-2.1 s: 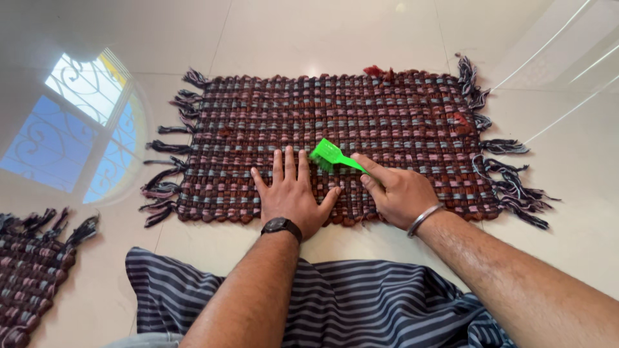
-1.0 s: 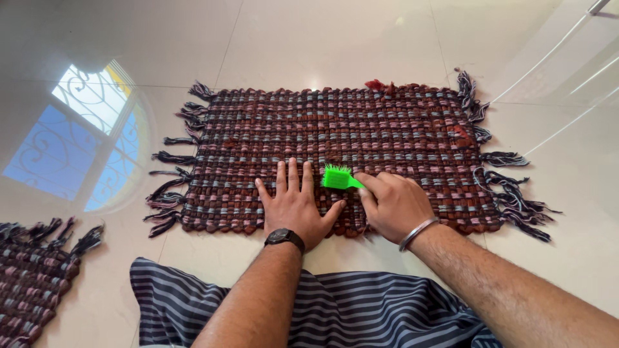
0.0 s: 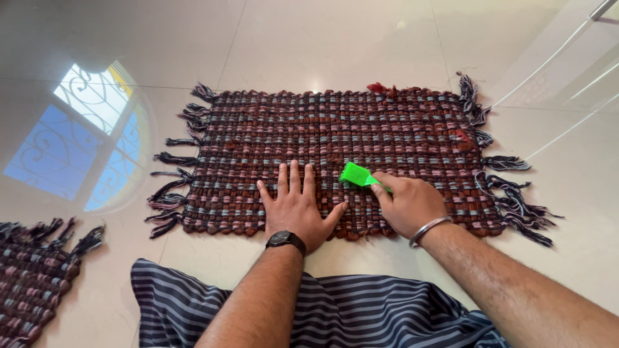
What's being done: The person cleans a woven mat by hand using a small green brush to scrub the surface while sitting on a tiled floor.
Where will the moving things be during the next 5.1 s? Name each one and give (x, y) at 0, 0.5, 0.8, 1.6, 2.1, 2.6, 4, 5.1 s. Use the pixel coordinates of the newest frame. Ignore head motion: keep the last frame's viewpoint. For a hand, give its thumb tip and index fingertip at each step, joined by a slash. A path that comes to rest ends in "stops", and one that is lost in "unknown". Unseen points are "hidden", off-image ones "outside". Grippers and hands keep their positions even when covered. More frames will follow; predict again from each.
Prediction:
small green brush: (363, 178) (368, 178) (375, 178) (377, 172) (385, 172) (400, 166) (424, 178) (458, 169)
left hand: (343, 205)/(306, 163) (344, 205)/(306, 164) (344, 204)/(307, 164) (344, 205)/(306, 164) (343, 206)/(306, 165) (343, 206)/(306, 166) (344, 208)/(310, 166) (399, 219)/(369, 172)
right hand: (378, 185)/(377, 175) (379, 186)/(378, 178) (386, 184)/(388, 182) (384, 179)/(394, 182) (386, 179)/(394, 179) (397, 175)/(404, 168) (432, 188)/(436, 176) (467, 180)/(464, 168)

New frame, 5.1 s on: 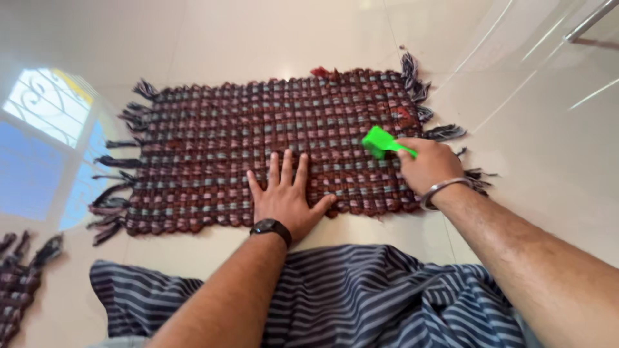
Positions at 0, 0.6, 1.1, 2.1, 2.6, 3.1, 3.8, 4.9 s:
small green brush: (386, 143) (384, 139) (384, 141) (342, 153) (375, 124) (409, 120) (382, 121) (392, 136)
right hand: (394, 152)/(392, 141) (394, 151)/(395, 145) (390, 153)/(393, 150) (363, 167)/(362, 155) (387, 149)/(390, 138) (414, 141)/(419, 136) (387, 143)/(395, 153) (407, 145)/(415, 155)

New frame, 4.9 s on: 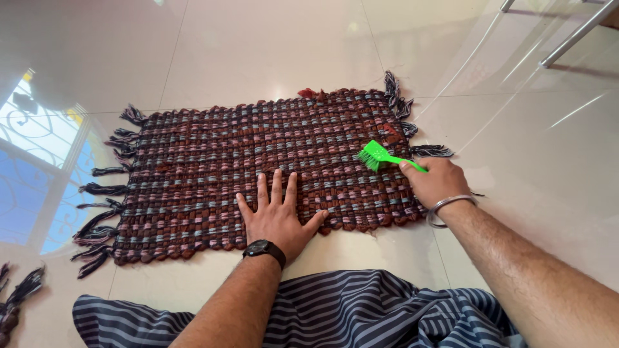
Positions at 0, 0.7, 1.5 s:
small green brush: (385, 158) (428, 161) (368, 192)
left hand: (324, 215)/(292, 173) (324, 215)/(291, 174) (331, 213)/(307, 174)
right hand: (400, 165)/(409, 175) (446, 162)/(455, 165) (395, 190)/(402, 185)

